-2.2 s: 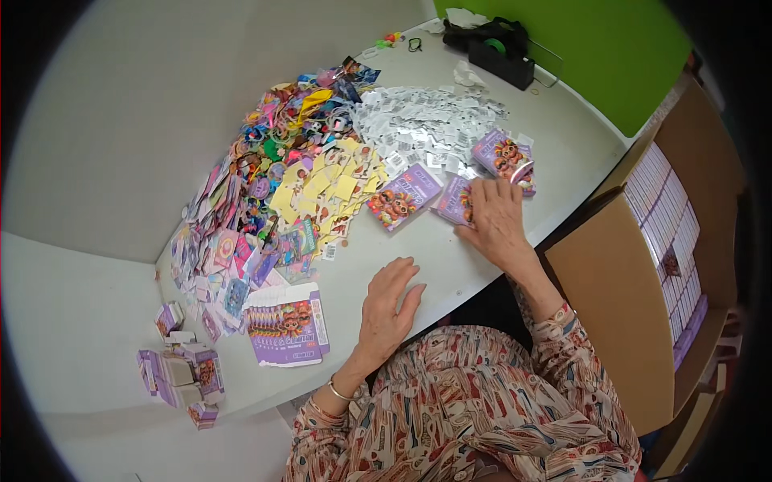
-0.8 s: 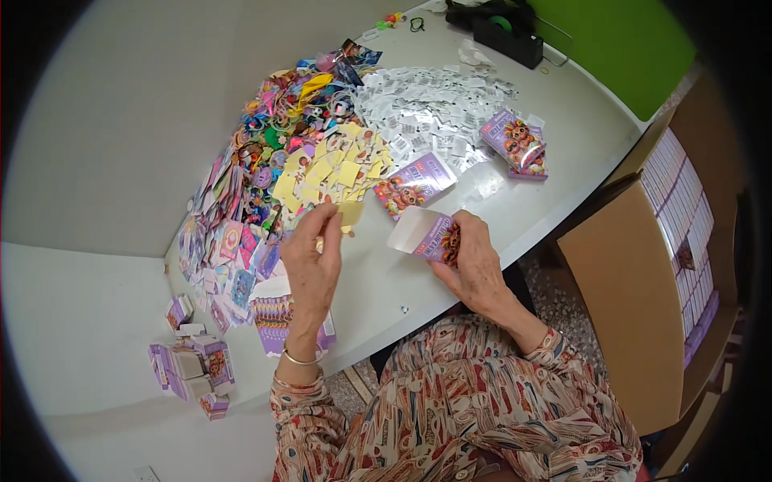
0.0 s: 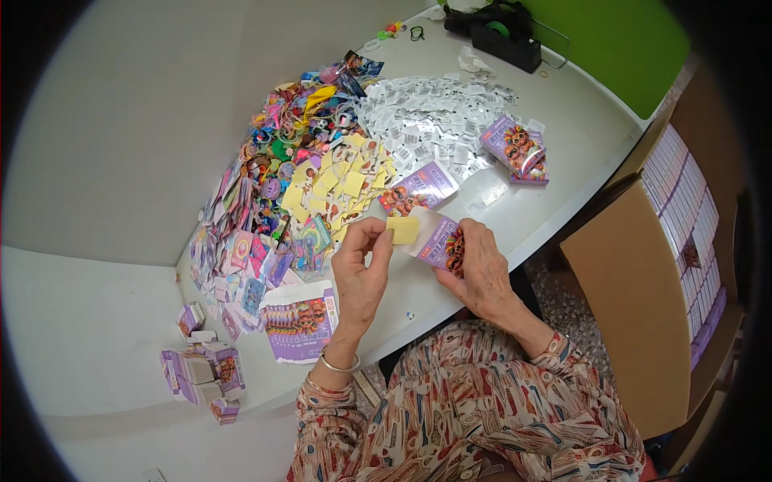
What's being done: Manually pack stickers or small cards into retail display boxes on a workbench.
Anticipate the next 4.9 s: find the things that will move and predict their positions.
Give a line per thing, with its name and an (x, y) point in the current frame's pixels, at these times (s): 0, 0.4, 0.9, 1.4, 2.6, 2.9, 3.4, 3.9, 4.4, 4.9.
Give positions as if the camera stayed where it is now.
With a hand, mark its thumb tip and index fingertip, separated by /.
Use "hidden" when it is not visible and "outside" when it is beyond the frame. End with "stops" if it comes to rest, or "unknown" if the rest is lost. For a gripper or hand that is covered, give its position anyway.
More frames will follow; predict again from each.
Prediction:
purple cartoon retail box: (443, 246) (443, 247) (542, 207) (561, 208) (494, 209) (472, 214) (446, 225) (459, 227) (451, 237) (438, 247)
left hand: (389, 235)/(386, 228) (395, 235)/(392, 230) (411, 205)/(407, 192) (473, 209)/(470, 201) (436, 158)/(437, 149) (442, 198)/(449, 185) (284, 184)/(280, 178) (278, 189)/(277, 184) (329, 246)/(315, 234) (292, 221)/(290, 217)
right hand: (445, 274)/(462, 220) (441, 273)/(460, 223) (521, 222)/(558, 190) (540, 220)/(579, 192) (484, 231)/(512, 191) (465, 238)/(487, 192) (436, 248)/(463, 202) (449, 249)/(476, 206) (442, 257)/(464, 211) (435, 266)/(450, 223)

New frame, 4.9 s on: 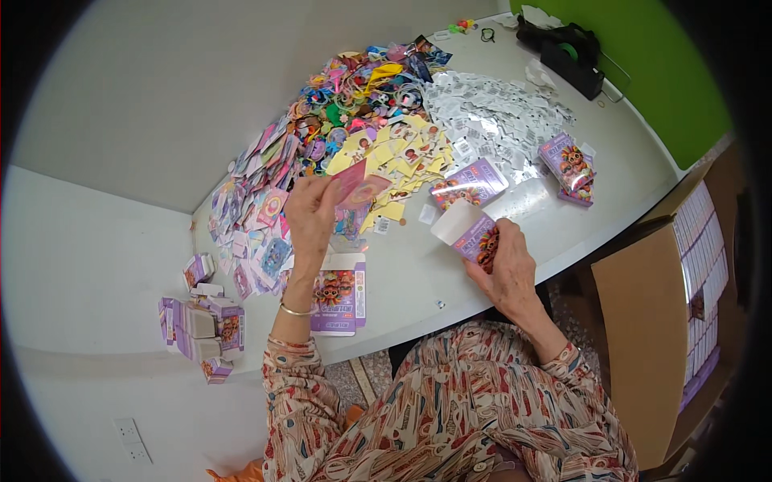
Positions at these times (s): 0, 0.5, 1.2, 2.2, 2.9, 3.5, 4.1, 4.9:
purple cartoon retail box: (480, 242) (478, 244) (514, 237) (470, 254) (475, 254) (472, 253) (466, 251) (450, 241)
pink card: (347, 182) (442, 209) (501, 221) (456, 243) (461, 243) (459, 242) (452, 240) hidden
pink card: (367, 193) (390, 208) (383, 215) (391, 218) stops
small black toy sword: hidden hidden hidden hidden hidden hidden (315, 190) (375, 252)
left hand: (337, 186)/(334, 182) (413, 225)/(407, 210) (430, 226)/(426, 216) (336, 136)/(336, 133) (326, 128)/(320, 129) (300, 170)/(300, 174) (306, 192)/(302, 199) (383, 207)/(382, 211)
right hand: (473, 260)/(497, 221) (471, 265)/(496, 222) (504, 254)/(537, 217) (459, 275)/(485, 232) (462, 274)/(491, 232) (461, 274)/(489, 231) (458, 272)/(483, 231) (448, 270)/(469, 224)

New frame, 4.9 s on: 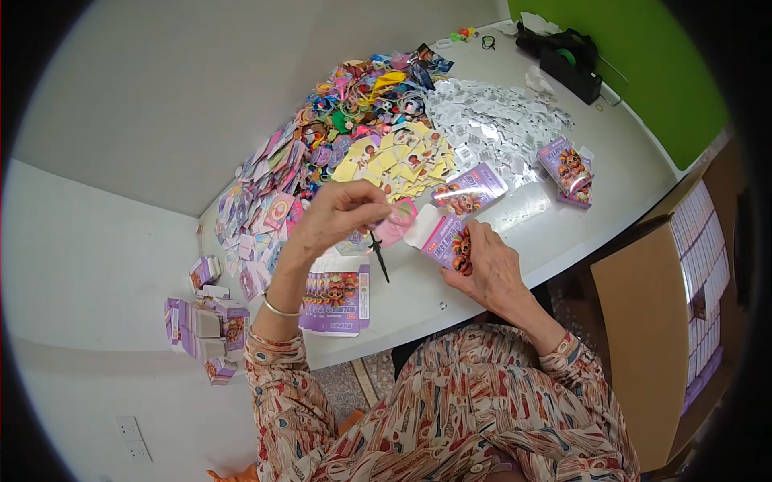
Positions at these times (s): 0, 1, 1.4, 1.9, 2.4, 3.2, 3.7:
purple cartoon retail box: (451, 245) (466, 242) (469, 248) (475, 249) (481, 255) (540, 207) (556, 203)
purple cartoon retail box: (469, 190) (469, 190) (469, 190) (469, 190) (469, 190) (469, 190) (498, 218)
left hand: (386, 210)/(386, 214) (451, 255)/(422, 223) (452, 262)/(449, 238) (454, 258)/(455, 240) (457, 255)/(457, 235) (472, 227)/(456, 185) (480, 242)/(485, 220)
right hand: (449, 273)/(469, 228) (449, 271)/(485, 207) (455, 274)/(470, 223) (454, 274)/(481, 220) (461, 279)/(480, 228) (515, 224)/(555, 180) (480, 246)/(501, 205)

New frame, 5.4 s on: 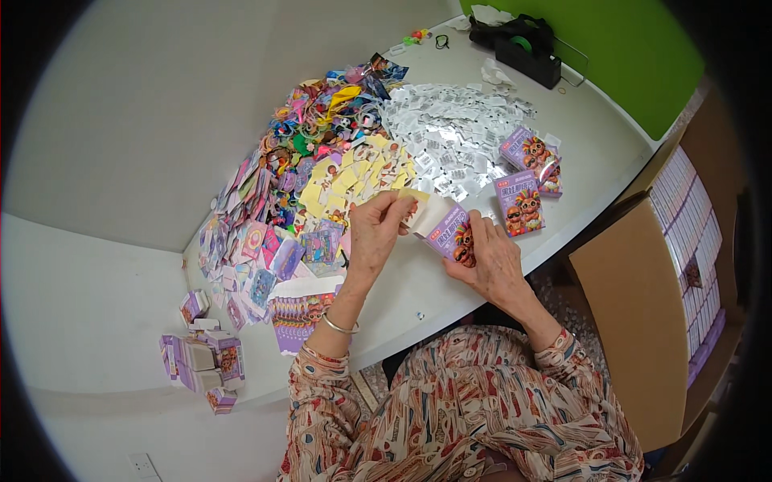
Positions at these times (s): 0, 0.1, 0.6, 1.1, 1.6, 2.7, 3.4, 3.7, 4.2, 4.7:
purple cartoon retail box: (454, 235) (459, 235) (542, 208) (541, 216) (515, 227) (443, 248) (440, 247) (426, 257) (432, 245) (424, 251)
pink card: (360, 238) (360, 238) (360, 238) (360, 238) (360, 238) (360, 238) (386, 231) (400, 233) (419, 235) (411, 241)
small black toy sword: (346, 275) (346, 275) (346, 275) (346, 275) (346, 275) (346, 275) (346, 275) (354, 280) (361, 285) (346, 260)
left hand: (408, 199)/(415, 202) (396, 191)/(404, 194) (446, 211)/(439, 200) (404, 188)/(402, 186) (412, 199)/(408, 194) (366, 244)/(347, 230) (358, 232)/(360, 220) (408, 241)/(408, 227) (360, 284)/(350, 264) (344, 270)/(336, 248)
right hand: (450, 264)/(472, 215) (456, 265)/(479, 215) (525, 229)/(564, 192) (524, 238)/(563, 199) (501, 251)/(539, 205) (441, 269)/(461, 219) (447, 270)/(455, 215) (440, 280)/(441, 226) (441, 270)/(454, 215) (433, 277)/(444, 224)

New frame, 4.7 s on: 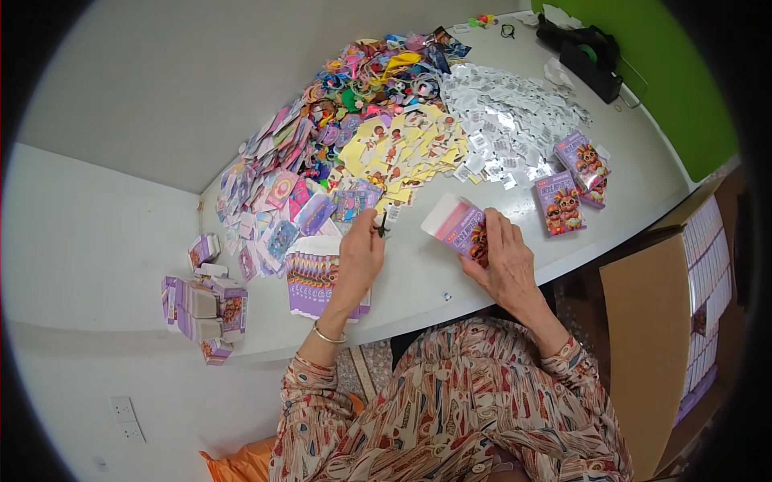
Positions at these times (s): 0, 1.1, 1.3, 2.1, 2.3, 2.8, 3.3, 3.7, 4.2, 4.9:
small black toy sword: (382, 225) (427, 196) (450, 213) (468, 209) (464, 209) (465, 208) (465, 206) hidden hidden hidden
round purple badge: hidden hidden hidden hidden hidden (333, 151) (441, 180) hidden hidden hidden
left hand: (375, 236)/(371, 212) (410, 206)/(407, 199) (436, 232)/(441, 222) (349, 140)/(346, 132) (341, 143)/(335, 137) (336, 157)/(339, 143) (426, 173)/(426, 166) (452, 213)/(459, 198) (455, 236)/(445, 209) (466, 236)/(470, 216)

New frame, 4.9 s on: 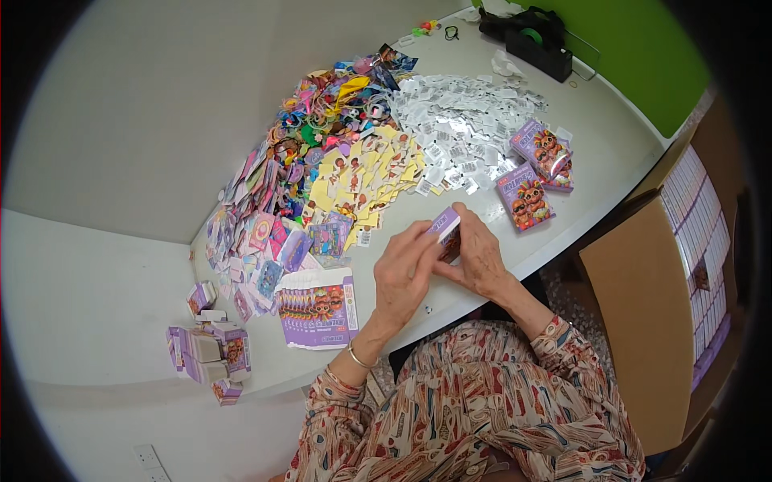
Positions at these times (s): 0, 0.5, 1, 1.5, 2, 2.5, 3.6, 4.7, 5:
purple cartoon retail box: (445, 235) (449, 243) (452, 244) (479, 209) stops
purple cartoon carton blank: (328, 308) (328, 308) (328, 308) (328, 308) (330, 306) (348, 286) (423, 278) (437, 285) (436, 288)
left hand: (433, 248)/(433, 228) (428, 242)/(429, 225) (438, 259)/(437, 230) (340, 261)/(320, 223) (333, 290)/(313, 246) (349, 269)/(337, 267) (408, 273)/(409, 253) (421, 278)/(413, 248) (408, 265)/(413, 252)
right hand: (436, 261)/(456, 204) (444, 264)/(455, 209) (444, 268)/(458, 210) (458, 242)/(471, 190) (441, 272)/(445, 237) (403, 300)/(414, 249) (420, 290)/(429, 260) (433, 266)/(431, 265) (433, 265)/(434, 268)

